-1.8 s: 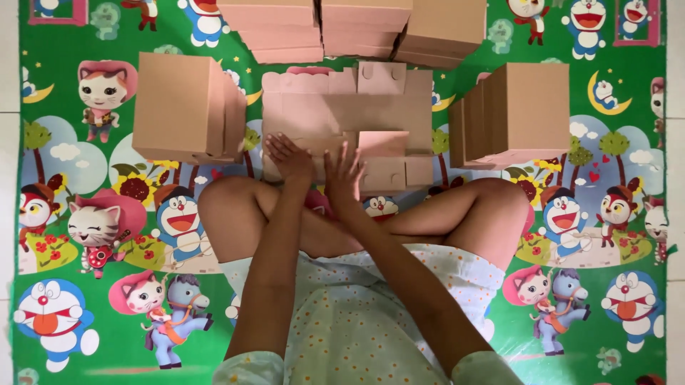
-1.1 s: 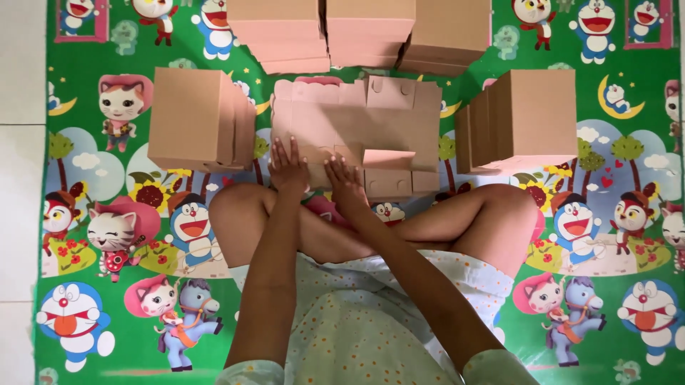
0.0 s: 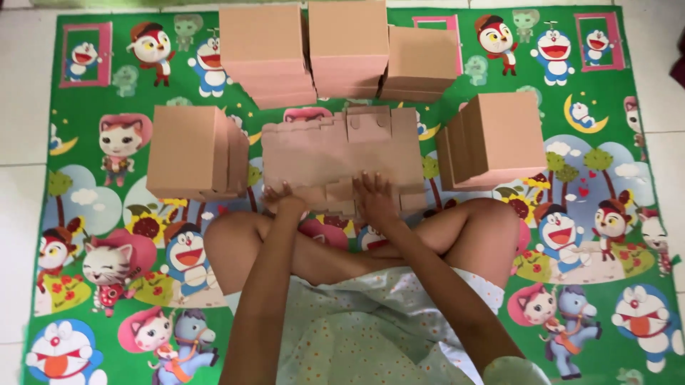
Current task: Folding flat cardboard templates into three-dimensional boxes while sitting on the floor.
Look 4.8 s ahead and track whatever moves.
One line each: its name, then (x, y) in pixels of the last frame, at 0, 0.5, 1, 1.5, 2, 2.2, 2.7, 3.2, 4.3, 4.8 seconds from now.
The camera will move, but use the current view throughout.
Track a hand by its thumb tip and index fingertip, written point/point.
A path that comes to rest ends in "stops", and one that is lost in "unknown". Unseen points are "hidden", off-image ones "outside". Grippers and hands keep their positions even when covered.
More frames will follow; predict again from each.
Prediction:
brown cardboard box template: (342, 158) (347, 181) (347, 173) (342, 172) (342, 173) (342, 171) (342, 172) (342, 171) (338, 172) (335, 180)
left hand: (298, 201)/(284, 185) (363, 164)/(365, 128) (361, 176)/(363, 170) (359, 179)/(366, 159) (356, 188)/(359, 157) (359, 186)/(359, 156) (365, 181)/(353, 157) (339, 159)/(330, 139) (320, 161)/(318, 142) (317, 194)/(319, 166)
right hand: (359, 202)/(353, 178) (399, 184)/(393, 134) (396, 178)/(398, 146) (394, 174)/(392, 147) (393, 188)/(372, 156) (396, 190)/(369, 152) (392, 187)/(381, 146) (382, 193)/(363, 154) (377, 195)/(359, 154) (372, 189)/(357, 154)

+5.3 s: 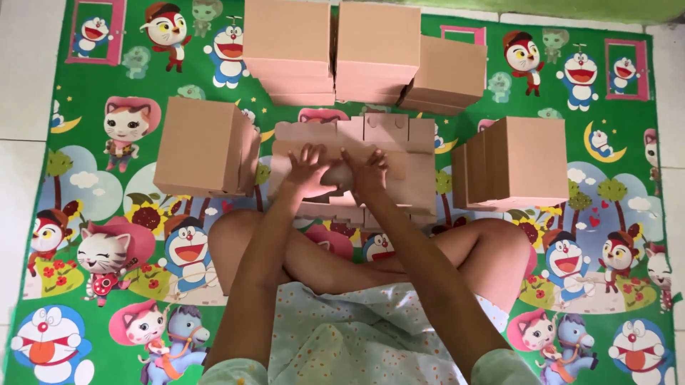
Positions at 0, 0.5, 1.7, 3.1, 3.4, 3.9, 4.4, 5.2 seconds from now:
brown cardboard box template: (351, 176) (351, 173) (350, 176) (360, 188) (420, 175) (373, 240) (366, 235) (357, 181)
left hand: (339, 191)/(335, 166) (339, 189)/(337, 155) (319, 166)/(287, 149) (442, 194)/(442, 187) (409, 222)/(404, 214) (404, 274)/(400, 268) (414, 279)/(414, 271) (365, 262)/(364, 249)
right hand: (358, 192)/(345, 151) (362, 182)/(355, 145) (361, 181)/(332, 148) (409, 216)/(406, 225) (448, 243)/(455, 244) (415, 270)/(414, 268) (425, 283)/(430, 280) (424, 257)/(419, 255)

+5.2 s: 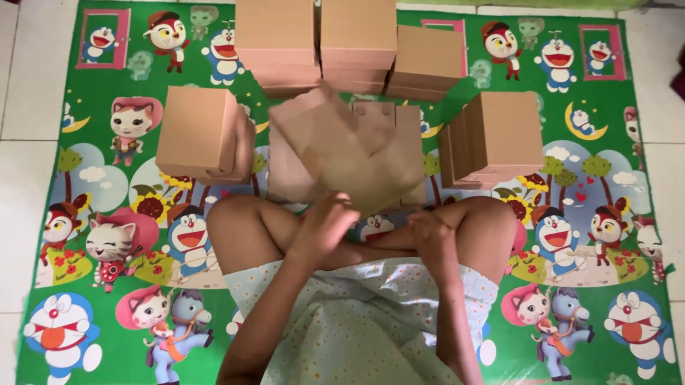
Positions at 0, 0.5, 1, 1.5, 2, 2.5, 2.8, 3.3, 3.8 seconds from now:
brown cardboard box template: (345, 155) (333, 156) (340, 142) (346, 140) (346, 140) (347, 138) (354, 143) (360, 145) (371, 148)
left hand: (355, 231)/(354, 219) (393, 198)/(391, 190) (376, 185)/(369, 188) (361, 187)/(361, 191) (369, 209)/(363, 194) (367, 205)/(361, 192) (364, 203)/(362, 193) (367, 206)/(363, 209) (382, 211)/(379, 206)
right hand: (410, 225)/(406, 224) (392, 178)/(399, 173) (395, 188)/(396, 186) (372, 191)/(377, 197) (369, 193)/(373, 195) (377, 198)/(379, 198) (365, 207)/(371, 205) (360, 215)/(376, 203) (374, 188)/(394, 180)

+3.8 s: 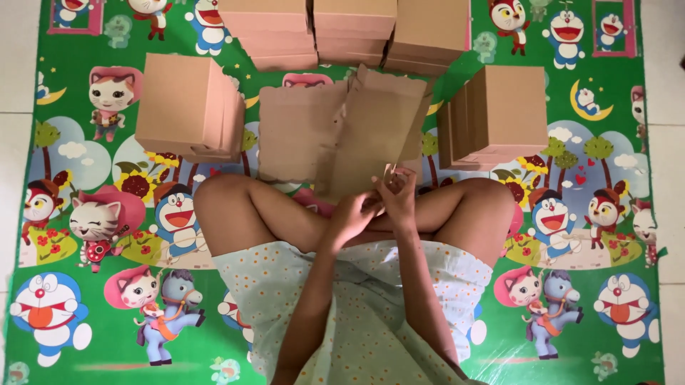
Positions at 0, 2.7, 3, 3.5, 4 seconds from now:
brown cardboard box template: (372, 137) (322, 188) (323, 183) (324, 201) (319, 197)
left hand: (382, 203)/(378, 197) (355, 193)/(353, 180) (354, 195)/(355, 181) (352, 194)/(351, 178) (352, 196)/(349, 180)
right hand: (374, 178)/(394, 170) (373, 172)/(380, 177) (373, 172)/(380, 179) (378, 188)/(380, 181) (375, 194)/(377, 186)

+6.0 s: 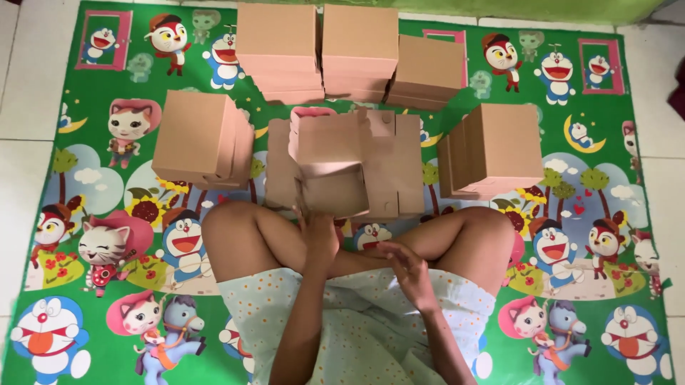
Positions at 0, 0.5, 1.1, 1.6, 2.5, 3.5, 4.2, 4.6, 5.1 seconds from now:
brown cardboard box template: (330, 169) (327, 165) (328, 172) (353, 172) (355, 174) (322, 217) (336, 201) (341, 158) (365, 121)
left hand: (329, 221)/(330, 224) (353, 224)/(355, 224) (324, 218)/(329, 203) (360, 199)/(352, 203) (365, 217)/(362, 214) (370, 253)/(353, 226) (377, 244)/(370, 235) (381, 217)/(374, 211) (362, 181)/(367, 175)
right hand: (387, 255)/(377, 244) (373, 178)/(376, 166) (361, 161)/(360, 159) (381, 225)/(394, 230) (383, 220)/(386, 219) (372, 244)/(373, 242) (374, 242)/(366, 237) (373, 252)/(369, 220) (415, 224)/(422, 208)

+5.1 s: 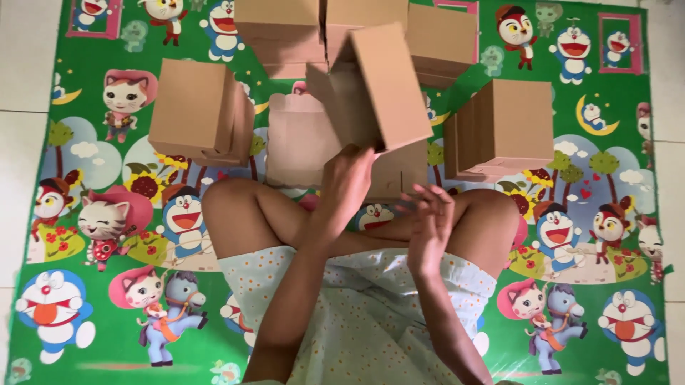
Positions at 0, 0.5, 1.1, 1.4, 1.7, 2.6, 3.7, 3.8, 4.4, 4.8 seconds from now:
brown cardboard box template: (375, 94) (365, 142) (358, 147) (370, 147) (381, 159) (380, 167) (387, 179) (387, 177) (371, 170) (372, 170)
left hand: (370, 158)/(375, 151) (383, 180)/(382, 181) (314, 187)/(316, 192) (347, 195)/(343, 194) (376, 221)/(377, 216) (364, 217)/(360, 212) (376, 233)/(375, 225) (377, 234)/(375, 224) (385, 229)/(382, 215) (379, 228)/(378, 216)
right hand: (424, 203)/(431, 187) (418, 215)/(413, 207) (388, 200)/(384, 192) (397, 213)/(386, 200) (387, 205)/(389, 205) (381, 216)/(387, 214) (383, 230)/(387, 232) (384, 229)/(386, 231) (386, 224)/(389, 227) (386, 223)/(388, 229)

